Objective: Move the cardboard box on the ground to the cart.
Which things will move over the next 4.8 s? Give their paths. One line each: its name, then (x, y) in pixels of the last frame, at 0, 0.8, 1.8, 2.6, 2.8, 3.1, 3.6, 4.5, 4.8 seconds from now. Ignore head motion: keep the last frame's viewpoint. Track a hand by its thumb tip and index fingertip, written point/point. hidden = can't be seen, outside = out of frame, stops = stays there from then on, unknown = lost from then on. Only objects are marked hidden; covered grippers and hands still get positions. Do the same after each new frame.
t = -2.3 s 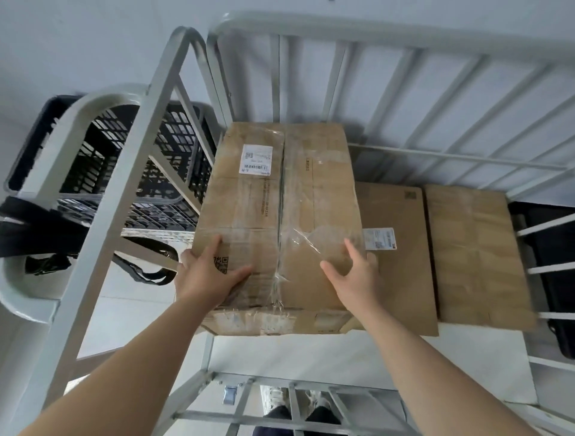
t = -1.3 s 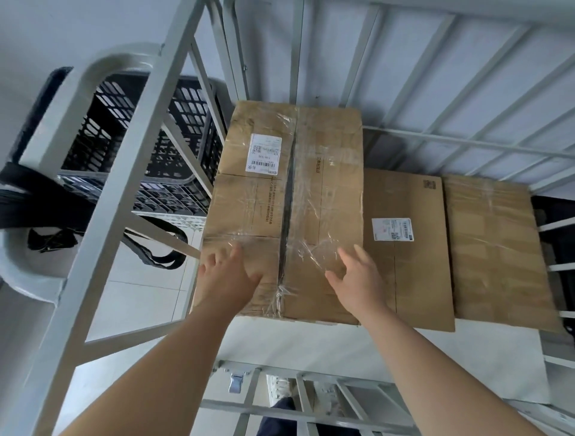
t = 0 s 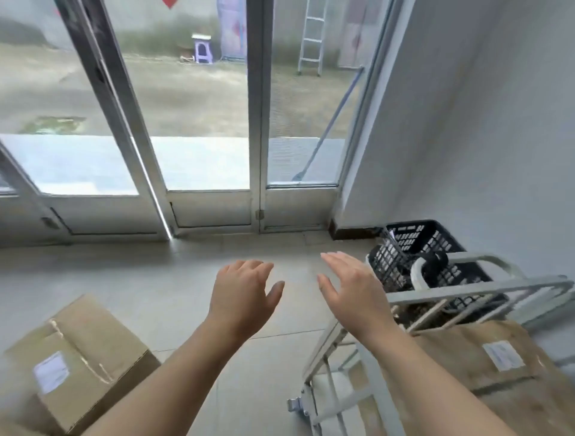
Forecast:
cardboard box with green lettering and red 40: (81, 364) (81, 364) (81, 364) (83, 331) (83, 305) (87, 248) (124, 183) (415, 268) outside
left hand: (281, 283)/(271, 269) (49, 319)/(45, 319) (85, 388)/(56, 392) (74, 346)/(41, 357) (71, 320)/(37, 329) (68, 263)/(32, 265) (89, 197)/(64, 184) (359, 276)/(342, 211) outside/(539, 323)
right hand: (320, 273)/(321, 252) (93, 282)/(95, 273) (123, 347)/(123, 333) (110, 318)/(117, 306) (110, 293)/(118, 280) (117, 243)/(128, 230) (154, 192)/(175, 181) (481, 359)/(551, 350) outside

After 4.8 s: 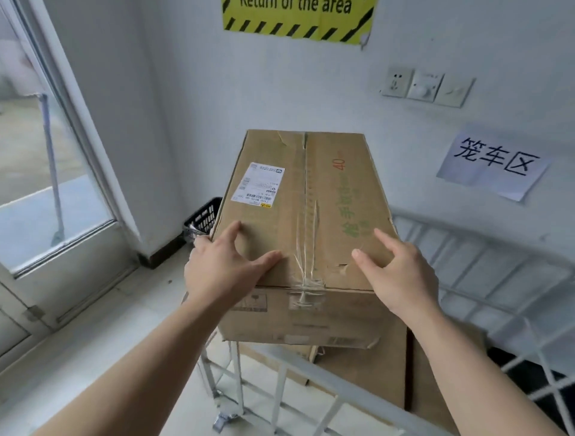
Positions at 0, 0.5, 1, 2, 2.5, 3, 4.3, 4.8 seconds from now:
cardboard box with green lettering and red 40: (305, 225) (395, 255) (409, 282) (372, 302) (368, 299) (354, 297) (354, 297) hidden
left hand: (282, 248)/(242, 218) (386, 253)/(353, 230) (404, 268)/(378, 251) (372, 312)/(353, 290) (365, 315)/(346, 292) (361, 309)/(353, 298) outside unknown
right hand: (355, 247)/(374, 225) (446, 266)/(465, 258) (453, 282)/(469, 281) (404, 321)/(418, 313) (396, 323)/(411, 312) (398, 320)/(406, 313) outside/(120, 404) outside

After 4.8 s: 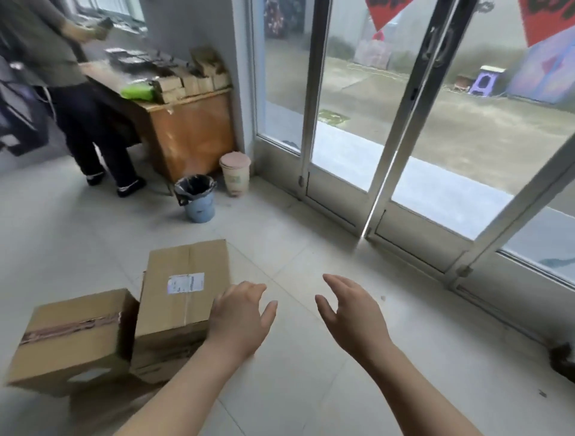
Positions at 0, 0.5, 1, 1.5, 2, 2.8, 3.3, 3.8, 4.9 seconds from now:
small CHANDO cardboard box: (182, 292) (182, 292) (182, 292) (189, 286) (237, 256) (294, 255) (291, 262) stops
left hand: (274, 294)/(267, 278) (167, 314)/(156, 307) (149, 297)/(133, 287) (170, 306)/(150, 291) (222, 269)/(203, 258) (286, 263)/(271, 256) (283, 276)/(271, 265) (274, 257)/(267, 254) (168, 337)/(155, 321)
right hand: (319, 292)/(324, 271) (227, 284)/(227, 267) (203, 279)/(210, 265) (210, 297)/(222, 278) (256, 262)/(266, 252) (310, 262)/(316, 254) (305, 273)/(310, 263) (291, 256)/(293, 249) (212, 321)/(219, 305)

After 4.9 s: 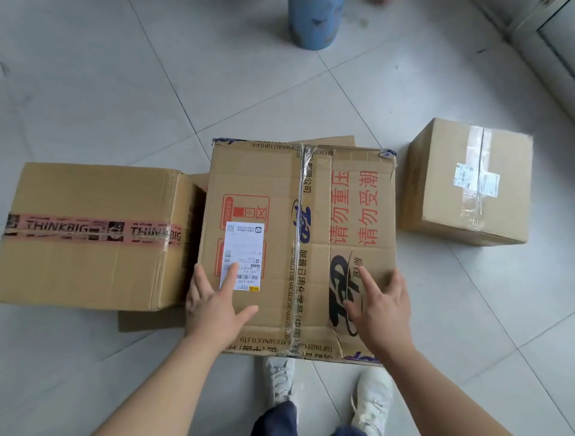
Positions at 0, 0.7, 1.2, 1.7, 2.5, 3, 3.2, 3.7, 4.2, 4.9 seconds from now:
TOP cardboard box with red lettering: (298, 250) (303, 249) (484, 267) hidden hidden hidden hidden hidden hidden hidden
left hand: (257, 301)/(233, 258) (258, 315)/(222, 266) (376, 342)/(302, 221) unknown
right hand: (345, 298)/(361, 264) (353, 308)/(381, 276) outside unknown

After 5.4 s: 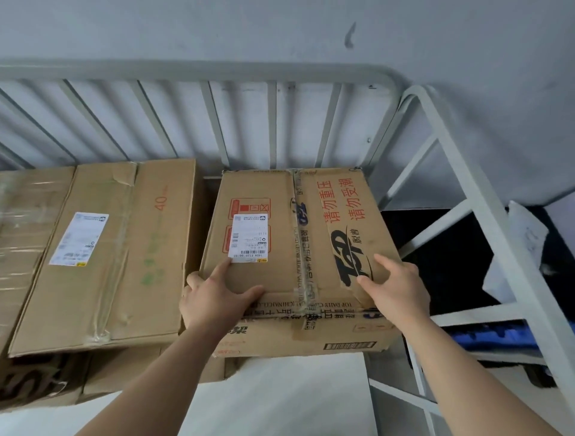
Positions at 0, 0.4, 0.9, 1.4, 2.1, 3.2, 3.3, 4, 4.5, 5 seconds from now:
TOP cardboard box with red lettering: (301, 252) (288, 249) (289, 245) (299, 253) stops
left hand: (263, 282)/(226, 254) (264, 282)/(232, 259) (267, 293)/(240, 265) (259, 278)/(248, 267) unknown
right hand: (358, 274)/(377, 251) (335, 274)/(353, 253) (331, 281)/(350, 256) (316, 271)/(326, 249) outside unknown

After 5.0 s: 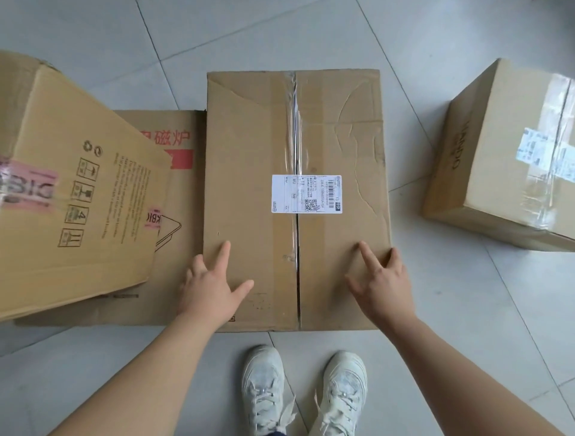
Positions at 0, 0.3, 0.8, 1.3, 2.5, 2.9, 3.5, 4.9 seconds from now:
plain cardboard box with central white label: (296, 200) (298, 201) (332, 182) hidden hidden hidden hidden hidden
left hand: (251, 278)/(223, 239) (265, 282)/(224, 233) (283, 242)/(228, 177) unknown
right hand: (346, 274)/(363, 240) (342, 271)/(367, 230) (379, 242)/(414, 205) unknown

